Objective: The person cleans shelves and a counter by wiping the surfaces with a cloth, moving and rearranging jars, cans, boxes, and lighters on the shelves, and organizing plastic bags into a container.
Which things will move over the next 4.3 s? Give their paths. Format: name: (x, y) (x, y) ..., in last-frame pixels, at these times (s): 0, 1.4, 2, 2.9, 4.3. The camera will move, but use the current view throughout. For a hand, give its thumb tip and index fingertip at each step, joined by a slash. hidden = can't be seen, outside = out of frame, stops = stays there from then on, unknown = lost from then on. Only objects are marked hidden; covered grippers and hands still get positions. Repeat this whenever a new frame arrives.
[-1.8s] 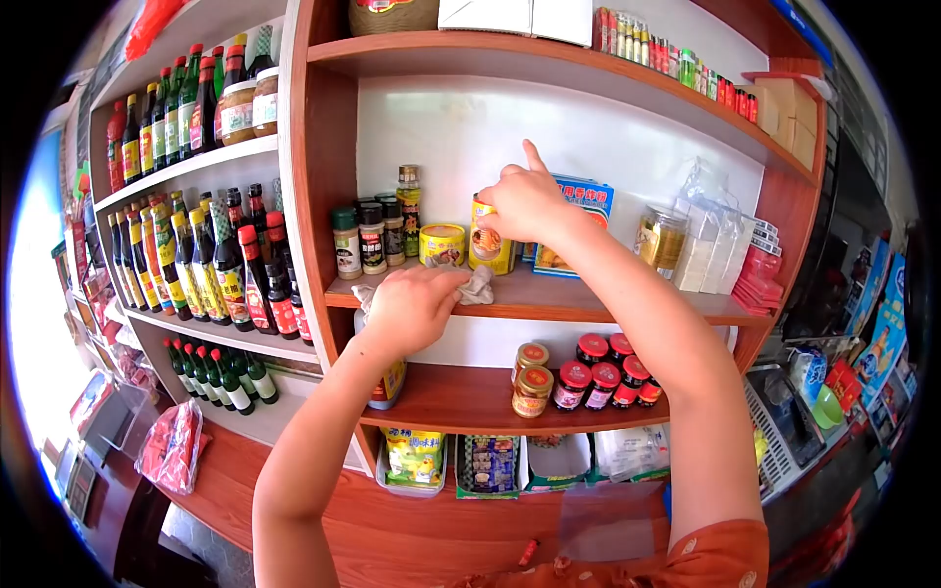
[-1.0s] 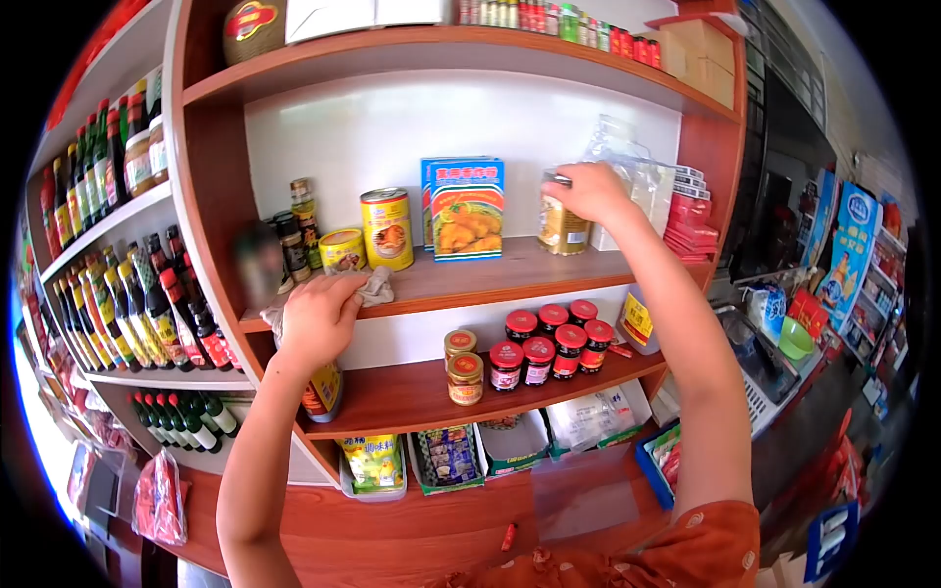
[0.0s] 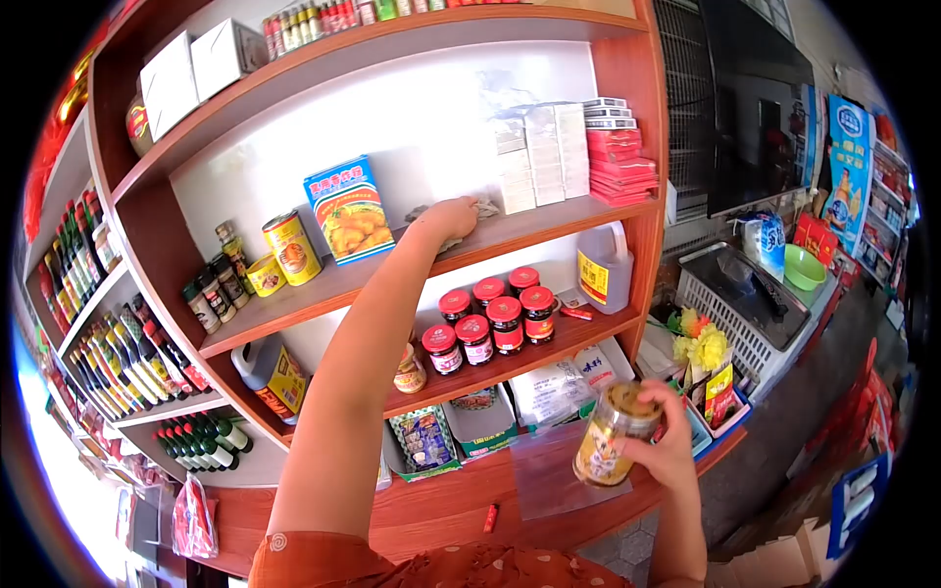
grey cleaning cloth: (441, 218) (369, 290) (221, 336) stops
large clear jar with yellow label: (615, 435) (557, 489) (542, 390) (437, 190) (460, 167)
left hand: (473, 208)/(473, 205) (373, 305)/(389, 276) (214, 355)/(212, 331) stops
right hand: (617, 446)/(644, 402) (547, 507)/(560, 473) (542, 418)/(571, 361) (431, 189)/(457, 136) (488, 142)/(438, 153)

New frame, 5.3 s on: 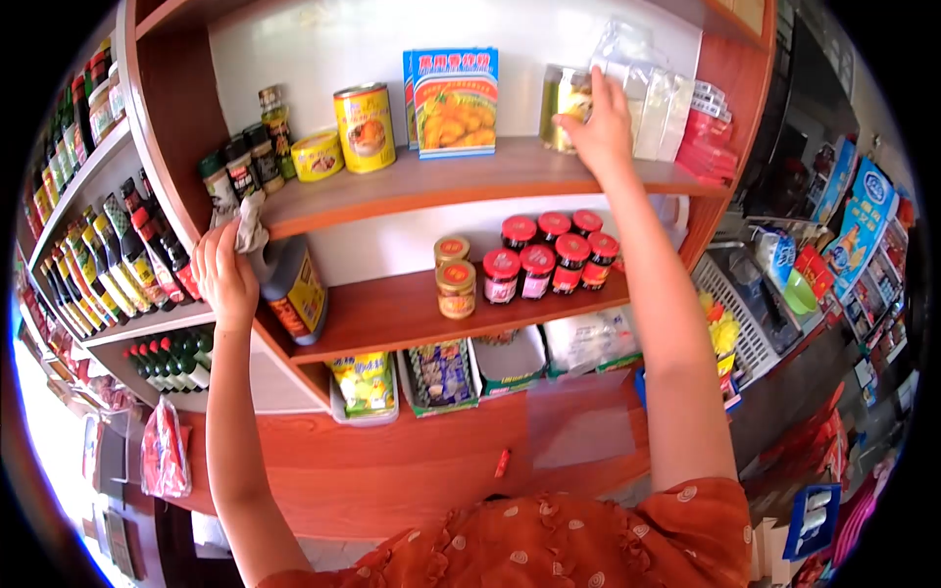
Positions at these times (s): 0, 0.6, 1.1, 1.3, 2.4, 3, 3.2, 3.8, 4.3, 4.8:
grey cleaning cloth: (246, 225) (297, 269) (374, 298) (378, 299) (382, 337) (392, 331) (405, 326) stops
small gold-lidded sauce jar: (456, 290) (456, 290) (452, 290) (450, 289) (378, 276) stops
small gold-lidded sauce jar: (451, 253) (451, 253) (451, 253) (451, 253) (440, 270) (414, 269) stops
red-lidded jar with pink label: (500, 275) (500, 275) (500, 275) (500, 275) (500, 275) (499, 276) (501, 277) (457, 265) stops
red-lidded dark chili sauce jar: (519, 235) (519, 235) (519, 235) (519, 235) (519, 235) (519, 235) (519, 235) (519, 235) (492, 258) (485, 244)
left hand: (232, 251)/(234, 220) (292, 294)/(300, 267) (408, 292)/(407, 276) (407, 303)/(411, 287) (401, 347)/(401, 334) (405, 344)/(404, 332) (418, 337)/(416, 327) (429, 338)/(429, 327) stops
right hand: (561, 115)/(596, 68) (479, 316)/(470, 309) (446, 288)/(453, 266) (441, 291)/(452, 262) (436, 269)/(425, 241) (492, 260)/(494, 236) (515, 284)/(507, 252) (461, 264)/(452, 231) (486, 246)/(490, 230) (535, 281)/(519, 246)

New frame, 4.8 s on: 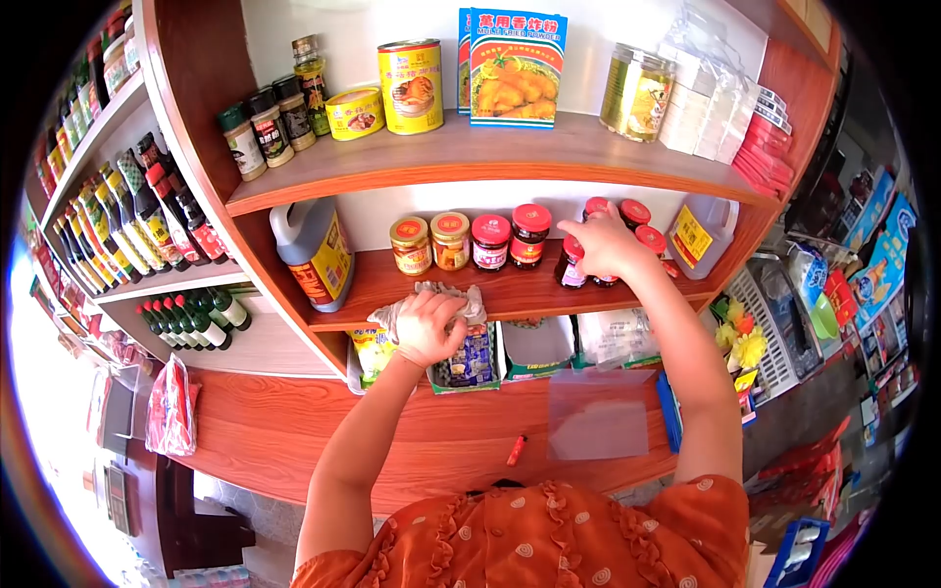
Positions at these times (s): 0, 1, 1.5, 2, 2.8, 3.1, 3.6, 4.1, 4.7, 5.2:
grey cleaning cloth: (444, 304) (555, 260) (558, 257) (633, 232) (524, 218) (494, 226) (433, 223) (395, 228) (620, 229) (581, 228)
red-lidded jar with pink label: (573, 263) (541, 264) (535, 259) (569, 253) hidden hidden (552, 254) stops
red-lidded dark chili sauce jar: (615, 249) (615, 249) (615, 249) (615, 249) (615, 249) (615, 249) (615, 249) (615, 249) (605, 260) (577, 253)
left hand: (460, 317)/(461, 305) (544, 296)/(534, 270) (545, 280)/(531, 257) (555, 277)/(530, 253) (527, 283)/(519, 276) (473, 285)/(475, 270) (470, 287)/(471, 276) (468, 286)/(471, 267) (475, 284)/(476, 270) (476, 286)/(477, 276)
right hand: (578, 270)/(565, 230) (550, 280)/(566, 237) (558, 265)/(552, 243) (625, 259)/(624, 233) (528, 226)/(519, 207) (503, 221)/(493, 198) (453, 235)/(442, 207) (414, 252)/(395, 228) (620, 250)/(621, 222) (590, 248)/(583, 227)

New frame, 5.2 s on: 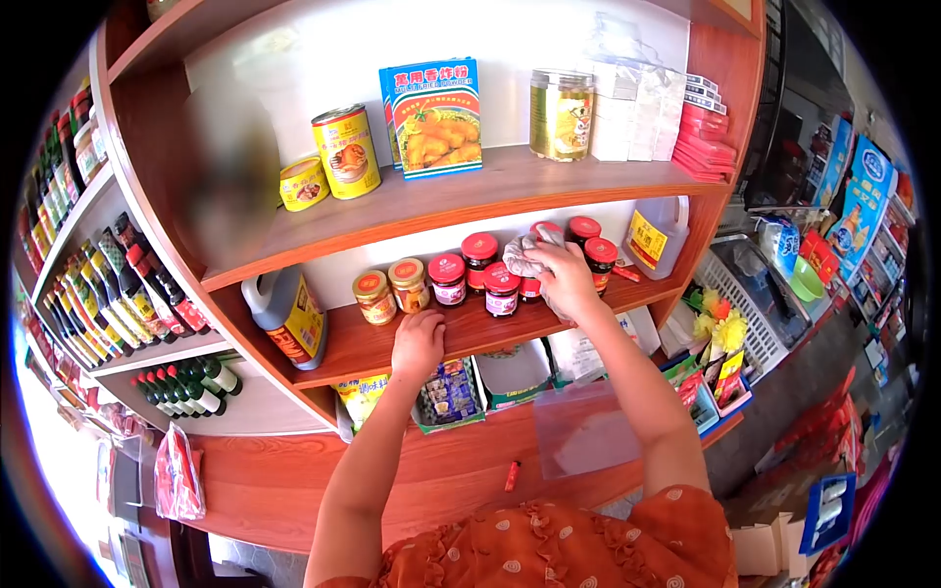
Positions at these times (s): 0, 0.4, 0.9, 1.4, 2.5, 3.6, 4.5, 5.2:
grey cleaning cloth: (523, 257) (550, 252) (596, 281) (588, 262) (524, 375) (582, 452) stops
red-lidded jar with pink label: (501, 290) (501, 290) (501, 290) (501, 290) (501, 290) (505, 287) (461, 302) (416, 307)
red-lidded dark chili sauce jar: (531, 279) (519, 259) stops
red-lidded dark chili sauce jar: (598, 265) (598, 265) (598, 265) (598, 265) (598, 265) (574, 264) stops
left hand: (440, 326)/(440, 317) (441, 325)/(440, 320) (441, 325)/(441, 320) (442, 325)/(441, 320) (442, 326)/(441, 320) (518, 314)/(479, 289) (477, 319)/(445, 301) (398, 323)/(399, 308)
right hand: (541, 273)/(531, 255) (554, 243)/(548, 229) (602, 269)/(601, 242) (580, 227)/(585, 213) (541, 368)/(546, 365) (565, 293)/(592, 260) (517, 317)/(522, 302) (416, 327)/(433, 284)

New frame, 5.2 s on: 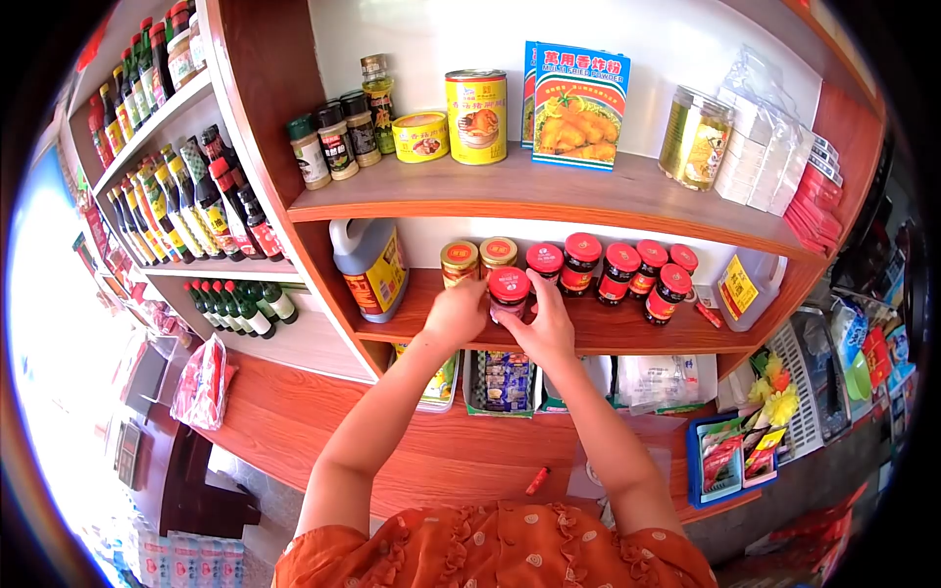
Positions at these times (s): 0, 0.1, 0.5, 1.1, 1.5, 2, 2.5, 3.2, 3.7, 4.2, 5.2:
small gold-lidded sauce jar: (459, 260) (459, 252) (453, 261) (443, 274) (438, 282) stops
small gold-lidded sauce jar: (498, 256) (498, 256) (492, 273) (467, 292) (466, 291) (464, 292) (476, 294) stops
red-lidded jar with pink label: (544, 263) (544, 263) (544, 263) (544, 263) (544, 263) (544, 263) (544, 263) (557, 297) stops
red-lidded jar with pink label: (509, 293) (511, 295) (521, 290) (507, 293) (502, 295) (501, 307) (501, 307) (522, 294) (523, 304) (526, 306) (515, 289)
red-lidded dark chili sauce jar: (617, 273) (617, 273) (617, 273) (617, 273) (617, 273) (617, 273) (617, 273) (617, 273) (617, 273) (615, 275) (602, 303)
left hand: (483, 302)/(488, 287) (479, 270)/(487, 255) (486, 279)/(492, 253) (465, 297)/(470, 260) (434, 270)/(433, 254) (435, 286)/(435, 264) (443, 289)/(439, 262) (521, 295)/(532, 274) (522, 306)/(536, 287) (552, 300)/(559, 277) (613, 299)/(605, 282)
right hand: (502, 312)/(531, 274) (494, 314)/(525, 272) (509, 304)/(540, 268) (513, 306)/(524, 265) (503, 288)/(509, 269) (456, 294)/(474, 267) (465, 278)/(473, 253) (565, 291)/(554, 277) (568, 299)/(551, 282) (621, 263)/(617, 249) (578, 246)/(595, 216)

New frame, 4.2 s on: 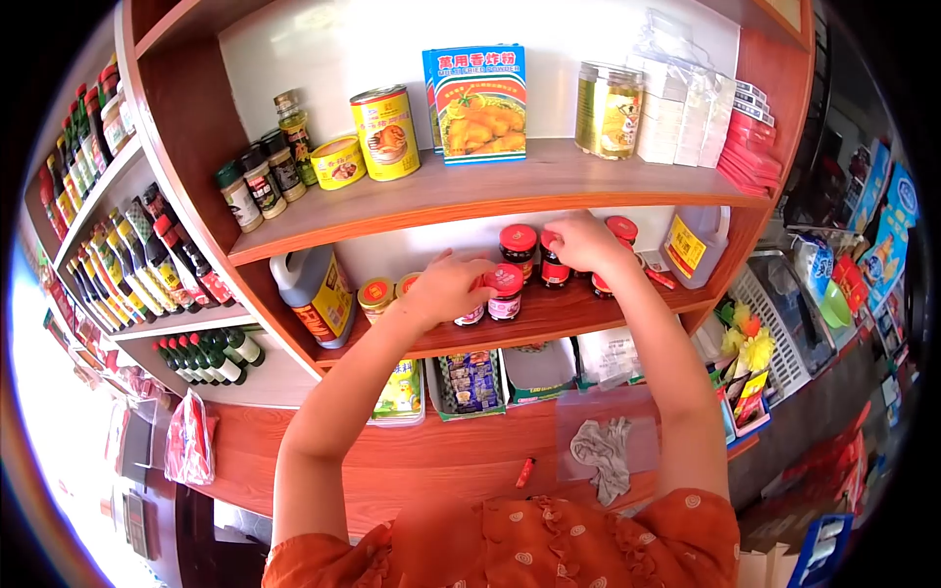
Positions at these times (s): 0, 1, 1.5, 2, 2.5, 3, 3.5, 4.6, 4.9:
red-lidded dark chili sauce jar: (518, 250) (515, 240) (545, 243) (573, 277) stops
red-lidded dark chili sauce jar: (554, 259) (546, 288) (549, 288) (540, 287) (538, 281) stops
red-lidded dark chili sauce jar: (620, 232) (620, 232) (620, 232) (620, 232) (620, 232) (620, 232) (621, 234) (644, 278) (644, 277)
left hand: (491, 294)/(494, 272) (551, 282)/(541, 267) (538, 284)/(547, 271) (526, 283)/(535, 270) (534, 280)/(539, 264) (544, 328)/(549, 311) (470, 391)/(471, 378) (428, 435)/(427, 427) (426, 439)/(424, 432)
right hand: (556, 245)/(550, 232) (509, 238)/(523, 205) (547, 253)/(550, 240) (573, 269)/(573, 248) (569, 262)/(583, 247) (620, 272)/(626, 255) (620, 245)/(619, 220) (656, 282)/(646, 245) (650, 282)/(637, 243)

